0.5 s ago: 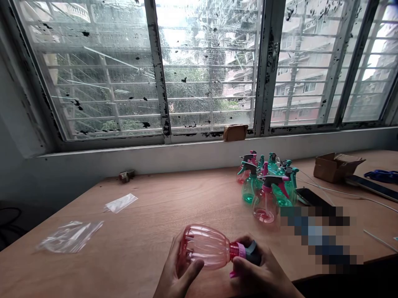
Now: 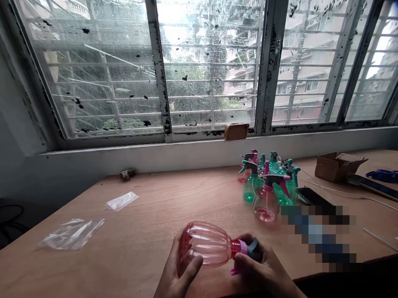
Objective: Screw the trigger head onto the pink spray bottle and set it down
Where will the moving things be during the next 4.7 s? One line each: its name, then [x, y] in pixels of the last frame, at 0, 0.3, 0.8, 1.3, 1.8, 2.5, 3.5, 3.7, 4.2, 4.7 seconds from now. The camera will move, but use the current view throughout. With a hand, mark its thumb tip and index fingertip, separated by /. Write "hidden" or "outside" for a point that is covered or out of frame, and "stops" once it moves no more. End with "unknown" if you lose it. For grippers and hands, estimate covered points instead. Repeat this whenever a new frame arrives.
left hand: [198, 252]/[191, 225] [195, 251]/[190, 225] [198, 259]/[189, 226] [199, 256]/[191, 225] [199, 253]/[190, 225] [201, 261]/[189, 225] [198, 252]/[191, 225] [202, 260]/[190, 225] [199, 256]/[189, 224] [195, 252]/[189, 225]

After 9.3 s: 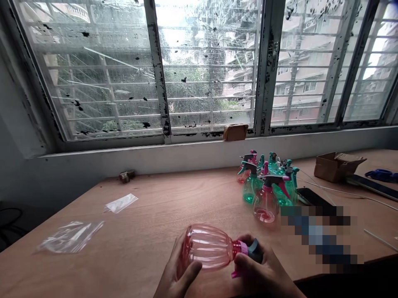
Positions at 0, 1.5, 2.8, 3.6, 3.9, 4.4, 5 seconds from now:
left hand: [197, 256]/[192, 226] [195, 252]/[192, 226] [199, 257]/[193, 228] [201, 260]/[192, 227] [201, 258]/[192, 228] [195, 255]/[191, 227] [202, 266]/[190, 226]

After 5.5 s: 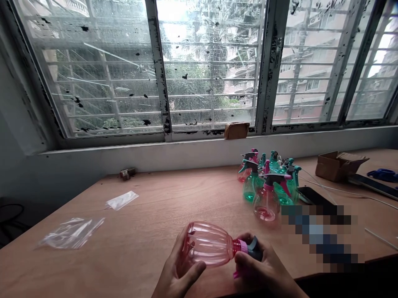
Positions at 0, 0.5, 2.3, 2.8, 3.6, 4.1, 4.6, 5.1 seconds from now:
pink spray bottle with trigger head: [216, 245] [216, 246] [214, 271] [210, 275] [222, 269] [224, 210] [230, 187] [232, 187]
left hand: [201, 259]/[192, 224] [203, 261]/[189, 222] [186, 251]/[191, 234] [181, 259]/[194, 238] [202, 286]/[198, 242] [227, 230]/[221, 207] [228, 198]/[226, 190] [182, 197]/[180, 190]
right hand: [235, 253]/[236, 249] [234, 255]/[236, 251] outside/[227, 279] unknown

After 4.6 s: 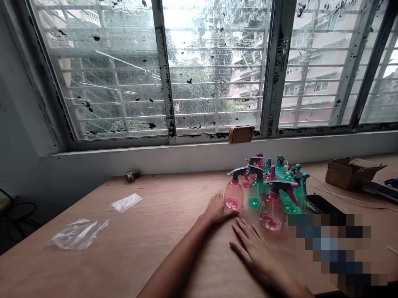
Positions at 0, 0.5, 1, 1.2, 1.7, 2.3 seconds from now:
pink spray bottle with trigger head: [234, 193] [236, 193] [236, 193] [236, 193] [236, 193] [228, 205]
left hand: [232, 204]/[230, 195] [185, 200]/[184, 193] [183, 199]/[180, 192] [183, 200]/[181, 193] [183, 199]/[180, 193] [211, 248]/[197, 210]
right hand: [231, 243]/[232, 224] [202, 214]/[202, 203] [204, 206]/[205, 195] [204, 204]/[205, 196] [211, 183]/[210, 174] [235, 192]/[230, 193]

